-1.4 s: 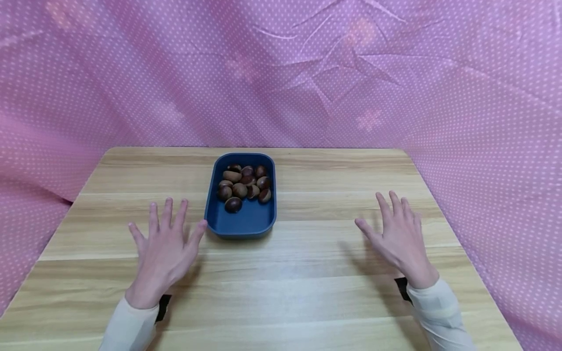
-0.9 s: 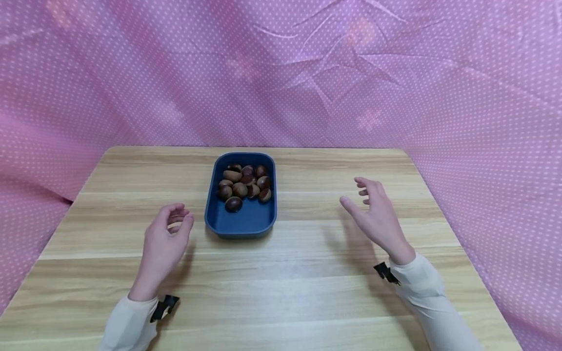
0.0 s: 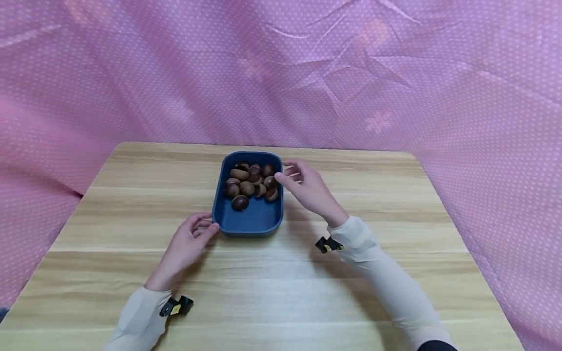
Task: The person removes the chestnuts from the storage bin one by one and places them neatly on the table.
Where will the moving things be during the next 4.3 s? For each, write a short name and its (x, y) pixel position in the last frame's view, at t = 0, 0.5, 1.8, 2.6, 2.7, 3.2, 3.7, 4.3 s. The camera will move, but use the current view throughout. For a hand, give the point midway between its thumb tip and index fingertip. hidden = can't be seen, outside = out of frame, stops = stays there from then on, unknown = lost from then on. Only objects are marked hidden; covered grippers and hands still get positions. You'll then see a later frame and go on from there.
dark brown chestnut: (240, 203) (240, 203) (237, 205) (236, 205) (237, 205) (240, 195) (254, 178) (284, 164)
right hand: (275, 169) (254, 175) (235, 209) (233, 205) (233, 204) (236, 198) (250, 181) (279, 167)

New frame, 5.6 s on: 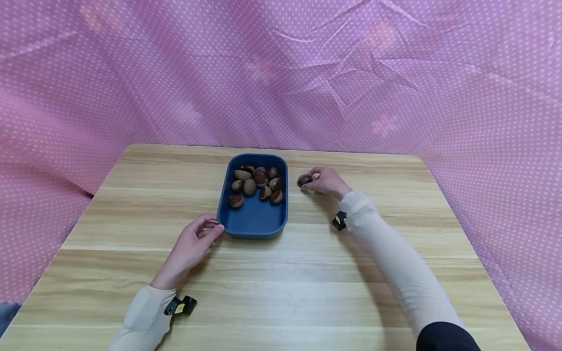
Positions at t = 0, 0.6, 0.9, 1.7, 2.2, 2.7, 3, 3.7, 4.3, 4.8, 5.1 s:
reddish-brown chestnut: (235, 201) (235, 201) (235, 201) (235, 201) (235, 201) (235, 201) (235, 201) (235, 201) (236, 202) (237, 197) (246, 187)
right hand: (301, 183) (299, 183) (298, 183) (290, 161) (250, 171) (234, 195) (234, 199) (234, 202) (233, 204) (233, 197) (241, 189)

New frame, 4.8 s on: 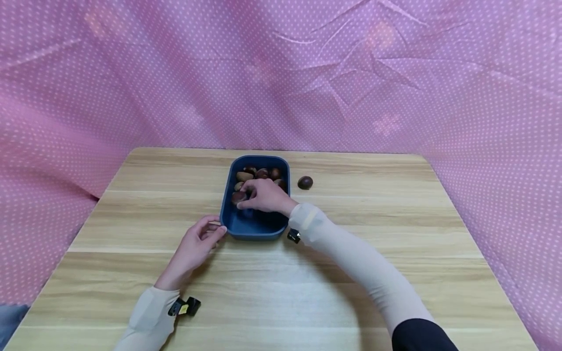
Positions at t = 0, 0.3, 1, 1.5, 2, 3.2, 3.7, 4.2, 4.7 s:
reddish-brown chestnut: (239, 198) (247, 187) (278, 177) (305, 173) (320, 174) (323, 181) stops
right hand: (236, 199) (243, 190) (274, 178) (300, 175) (314, 176) (320, 183) (319, 183) (313, 173) (279, 170)

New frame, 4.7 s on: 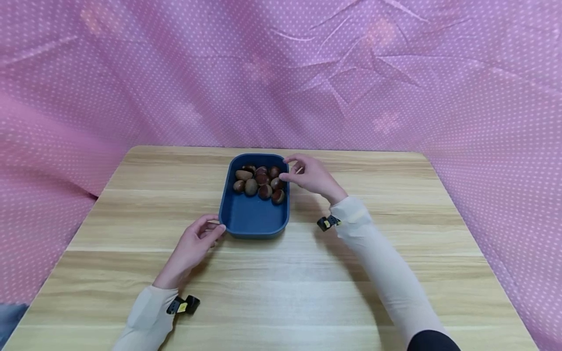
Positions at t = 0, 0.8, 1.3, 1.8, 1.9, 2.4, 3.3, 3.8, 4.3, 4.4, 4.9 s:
large oblong chestnut: (244, 175) (244, 175) (244, 175) (244, 175) (244, 175) (243, 174) (243, 172) (240, 165) (265, 164) (274, 164) (312, 167)
right hand: (279, 170) (256, 177) (241, 162) (242, 175) (243, 178) (240, 180) (242, 179) (237, 170) (263, 167) (270, 168) (307, 170)

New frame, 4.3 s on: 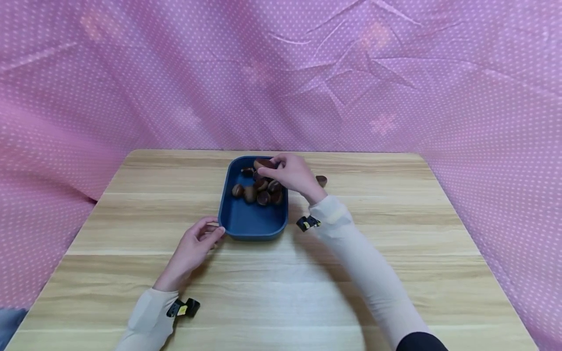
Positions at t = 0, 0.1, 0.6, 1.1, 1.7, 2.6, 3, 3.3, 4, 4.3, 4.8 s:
large oblong chestnut: (263, 165) (272, 165) (309, 168) (330, 168) (336, 174) (336, 179) stops
right hand: (261, 168) (268, 169) (305, 170) (325, 170) (332, 178) (333, 180) (332, 181) (332, 181) (334, 170) (321, 160) (275, 172)

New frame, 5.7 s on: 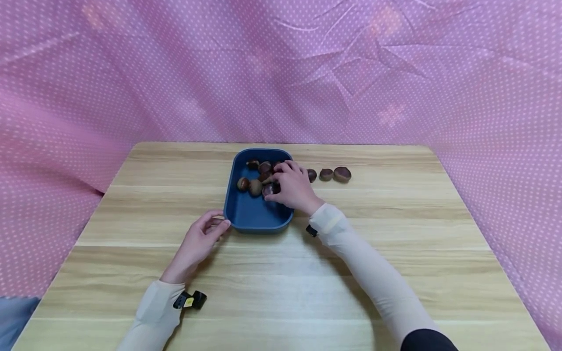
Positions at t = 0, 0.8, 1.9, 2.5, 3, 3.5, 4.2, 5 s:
small round chestnut: (269, 191) (269, 189) (297, 171) (345, 159) (360, 167) (359, 174) stops
right hand: (264, 190) (263, 191) (294, 174) (341, 162) (355, 169) (354, 177) (355, 174) (306, 163)

